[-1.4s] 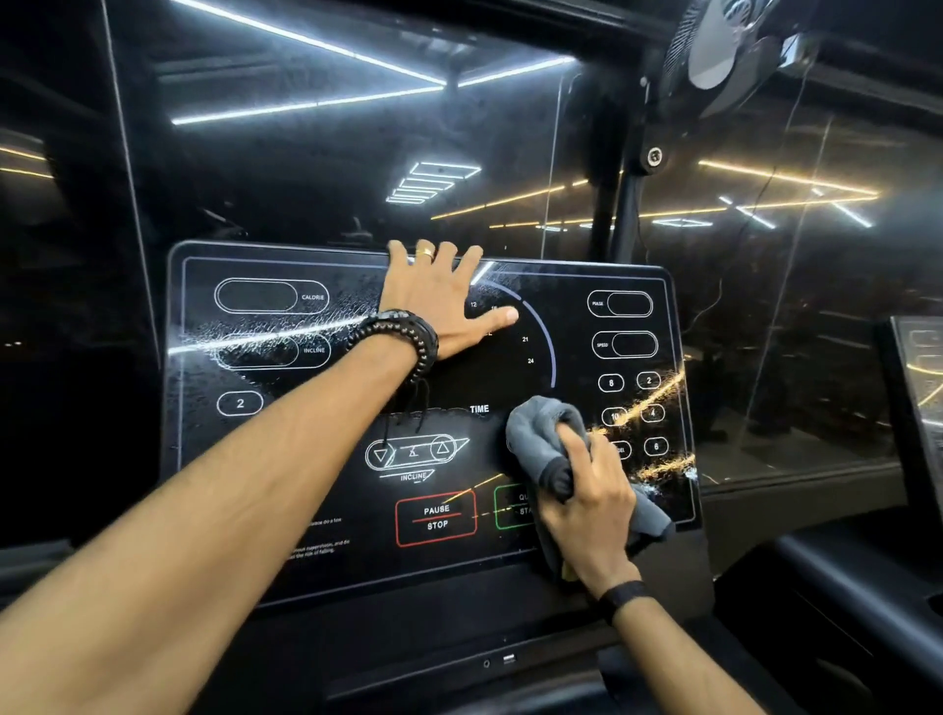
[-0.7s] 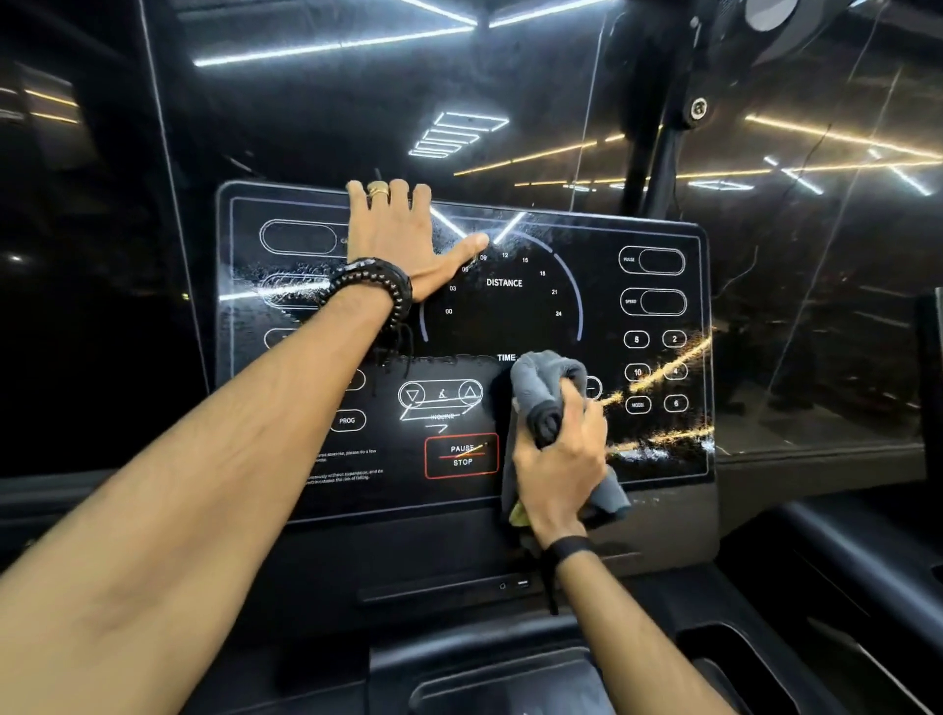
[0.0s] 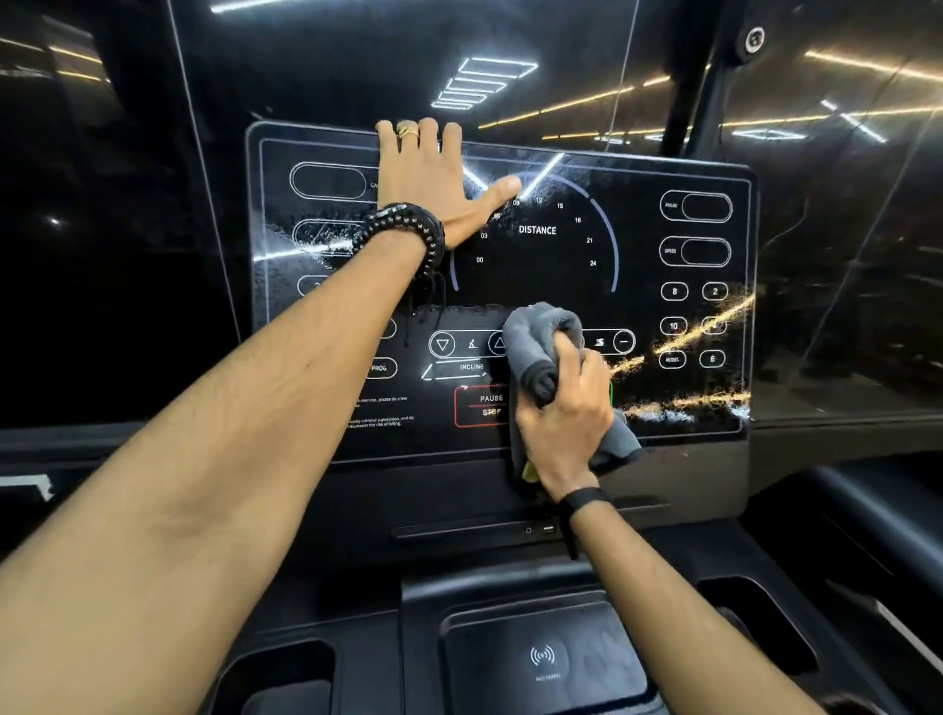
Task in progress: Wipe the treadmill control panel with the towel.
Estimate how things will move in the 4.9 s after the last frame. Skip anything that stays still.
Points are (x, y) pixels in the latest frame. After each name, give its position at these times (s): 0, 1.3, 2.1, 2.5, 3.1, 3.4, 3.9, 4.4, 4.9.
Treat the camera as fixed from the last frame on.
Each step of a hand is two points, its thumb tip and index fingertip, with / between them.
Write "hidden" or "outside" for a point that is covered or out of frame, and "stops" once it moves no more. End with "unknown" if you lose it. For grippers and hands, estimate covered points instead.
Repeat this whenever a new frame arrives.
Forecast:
grey microfiber towel: (557, 374) (490, 399) (493, 354) (511, 327) (437, 344) (402, 291) (329, 227) (282, 253) (309, 333)
left hand: (513, 188)/(439, 142) (422, 175)/(351, 129) (422, 174)/(348, 123) (415, 176)/(347, 123) (293, 268)/(220, 192) (266, 273)/(196, 206) (222, 304)/(156, 261) (189, 327)/(140, 300) (184, 366)/(146, 336)
right hand: (533, 382)/(553, 340) (488, 412)/(471, 364) (480, 359)/(486, 306) (490, 325)/(504, 276) (431, 361)/(410, 314) (386, 317)/(365, 260) (312, 251)/(294, 192) (274, 304)/(239, 247) (301, 369)/(269, 311)

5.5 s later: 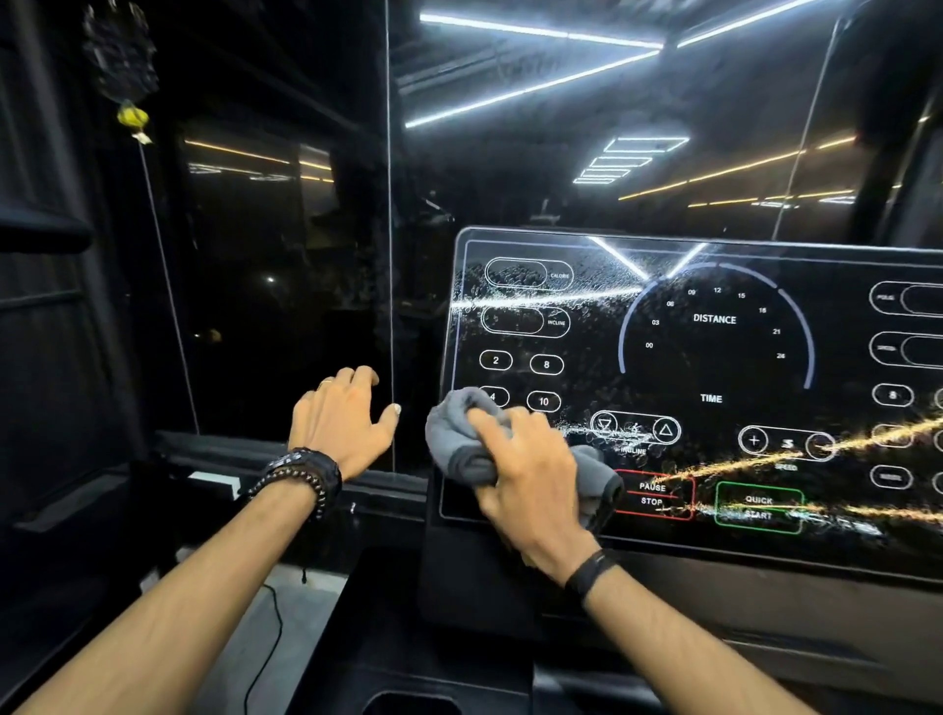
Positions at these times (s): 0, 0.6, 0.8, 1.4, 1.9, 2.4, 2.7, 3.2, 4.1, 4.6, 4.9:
grey microfiber towel: (505, 454) (522, 513) (542, 505) (601, 502) (500, 539) (481, 329) (501, 258) (714, 265) outside (523, 377) (440, 463)
left hand: (395, 398)/(372, 374) (437, 384)/(417, 381) (453, 380)/(425, 363) (479, 367)/(437, 342) (451, 353)/(447, 345) (389, 298)/(409, 296) (435, 264)/(411, 235) (619, 238)/(574, 209) (713, 252)/(650, 232) (508, 231)/(471, 209) (502, 254)/(468, 229)
right hand: (487, 489)/(472, 429) (517, 546)/(483, 490) (539, 547)/(506, 488) (590, 523)/(571, 465) (489, 559)/(447, 519) (468, 357)/(445, 312) (489, 272)/(478, 225) (682, 259)/(698, 213) (936, 359)/outside (506, 396)/(514, 337) (431, 490)/(417, 426)

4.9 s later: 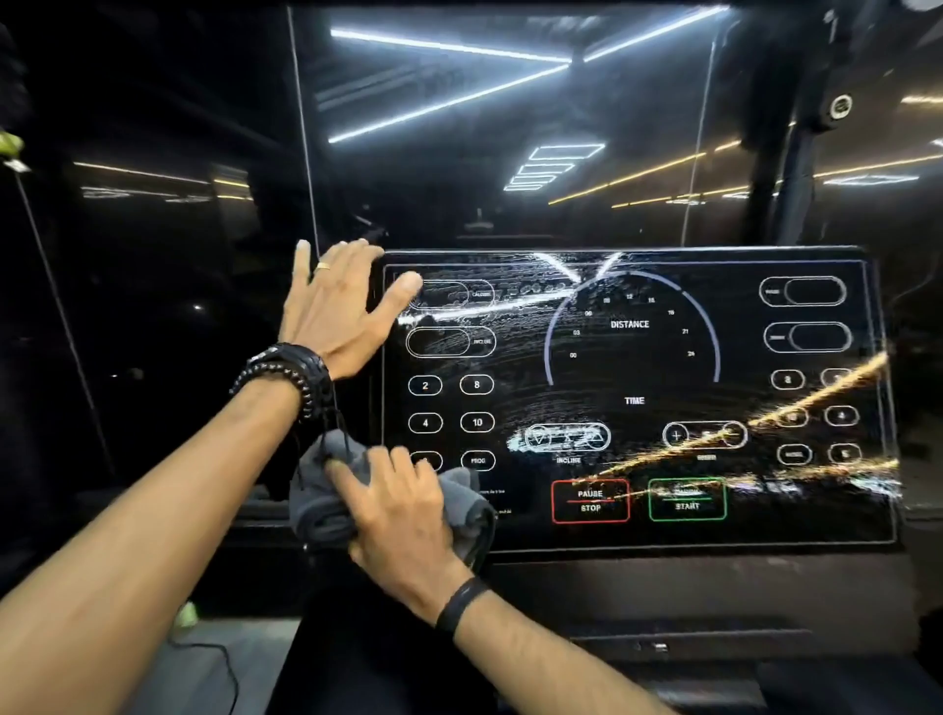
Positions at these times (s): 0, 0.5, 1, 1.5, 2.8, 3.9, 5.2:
grey microfiber towel: (376, 500) (621, 492) (845, 487) (802, 592) (461, 620) (786, 589) (841, 670)
left hand: (416, 279)/(383, 253) (560, 338)/(529, 307) (548, 379)/(526, 357) (519, 433)/(504, 415) (389, 523)/(367, 491) (629, 526)/(619, 479) (608, 522)/(606, 480)
right hand: (369, 529)/(347, 465) (615, 494)/(612, 448) (805, 462)/(869, 449) (784, 607)/(761, 557) (437, 660)/(398, 627) (778, 594)/(760, 564) (883, 629)/(940, 686)

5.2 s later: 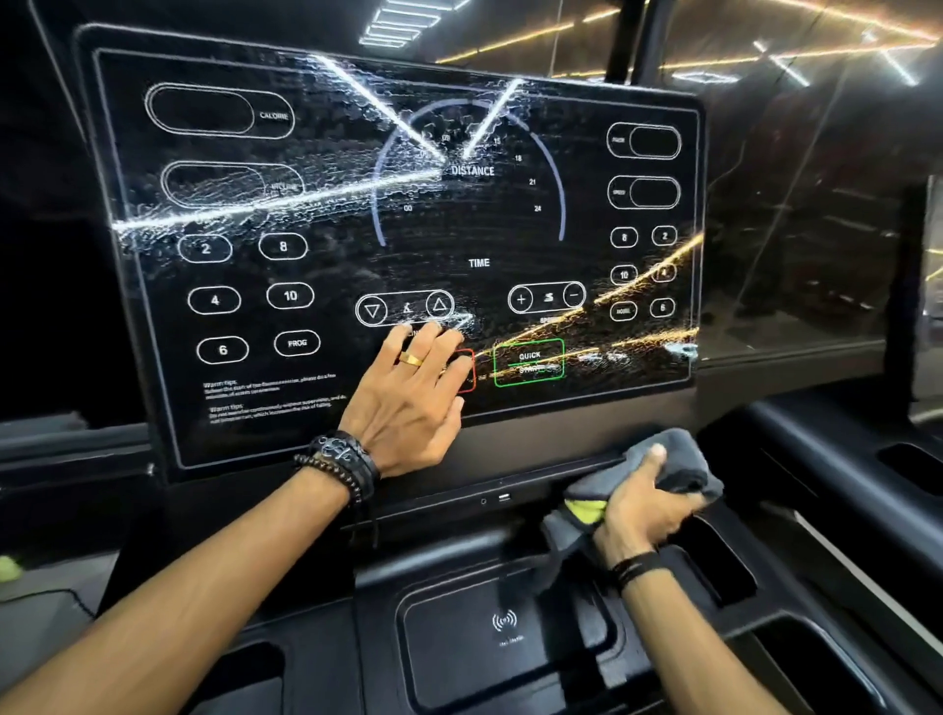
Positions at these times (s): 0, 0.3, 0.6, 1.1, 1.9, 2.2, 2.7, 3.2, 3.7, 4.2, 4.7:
grey microfiber towel: (641, 484) (602, 500) (590, 505) (473, 535) (500, 544) (328, 582) (253, 562) (408, 473) (464, 388) (341, 364) (381, 336)
left hand: (454, 394)/(452, 352) (456, 393)/(452, 355) (457, 395)/(453, 354) (452, 395)/(454, 354) (317, 388)/(314, 332) (224, 404)/(209, 344) (117, 358)/(81, 307) (254, 375)/(234, 327) (271, 351)/(244, 300) (277, 346)/(254, 258) (337, 270)/(316, 282)
right hand: (673, 448)/(703, 480) (645, 470)/(662, 507) (618, 475)/(629, 512) (510, 494)/(550, 537) (508, 572)/(472, 541) (315, 618)/(272, 591) (250, 597)/(190, 581) (418, 502)/(374, 484) (469, 396)/(453, 364) (306, 344)/(326, 295) (357, 258)/(383, 245)

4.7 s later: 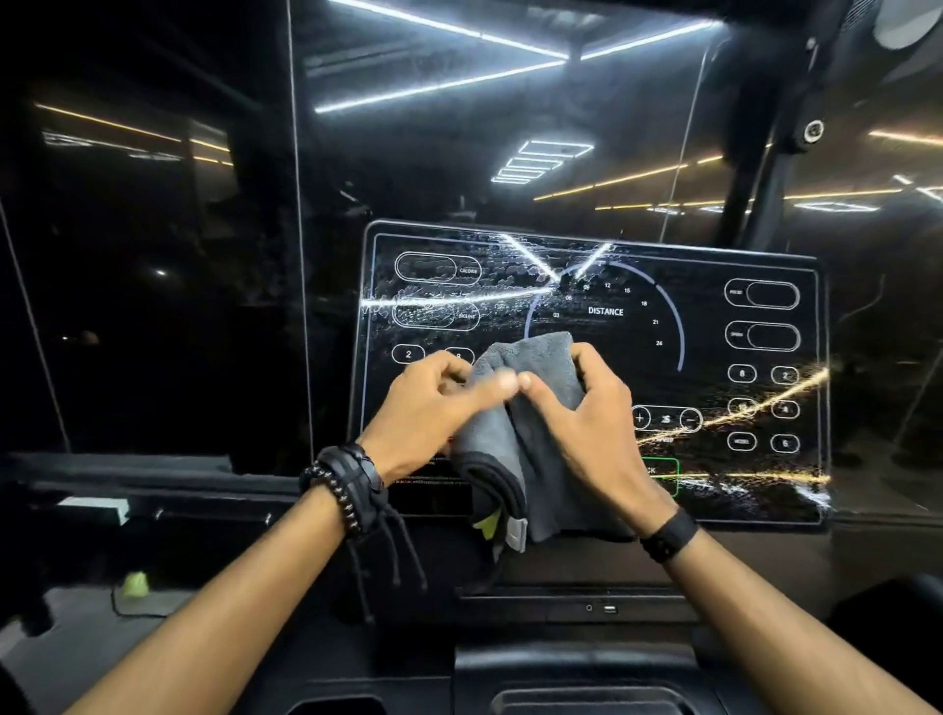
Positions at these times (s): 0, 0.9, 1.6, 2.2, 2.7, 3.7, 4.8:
grey microfiber towel: (530, 435) (502, 438) (442, 487) (502, 349) (435, 323) (485, 370) (561, 454)
left hand: (514, 385)/(486, 388) (445, 382)/(435, 353) (335, 331)/(306, 279) (351, 315)/(332, 270) (330, 254)/(314, 217) (431, 219)/(428, 218) (496, 253)/(462, 239)
right hand: (521, 375)/(538, 367) (445, 434)/(473, 386) (379, 519)/(374, 460) (430, 362)/(442, 314) (376, 353)/(361, 310) (451, 379)/(436, 343) (505, 464)/(511, 412)

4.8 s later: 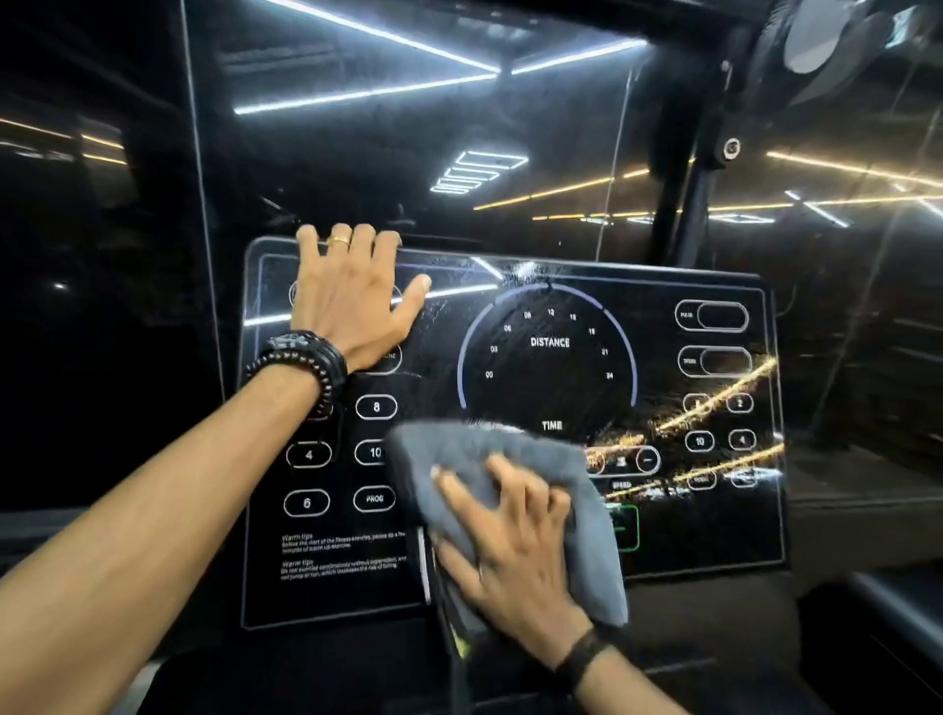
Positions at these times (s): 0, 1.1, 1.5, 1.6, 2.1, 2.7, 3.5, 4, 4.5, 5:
grey microfiber towel: (508, 519) (775, 468) (746, 521) (765, 408) (769, 405) (657, 344) (667, 492) outside outside outside
left hand: (420, 277)/(380, 260) (545, 287)/(471, 267) (542, 303)/(477, 259) (545, 302)/(478, 259) (534, 296)/(476, 259) (390, 250)/(333, 226) (481, 376)/(443, 342) (585, 635)/(548, 611) outside outside
right hand: (441, 536)/(447, 471) (722, 405)/(757, 390) (710, 456)/(743, 433) (733, 349)/(770, 344) (727, 332)/(760, 320) (600, 289)/(632, 269) (621, 457)/(647, 431) outside/(653, 662) outside outside

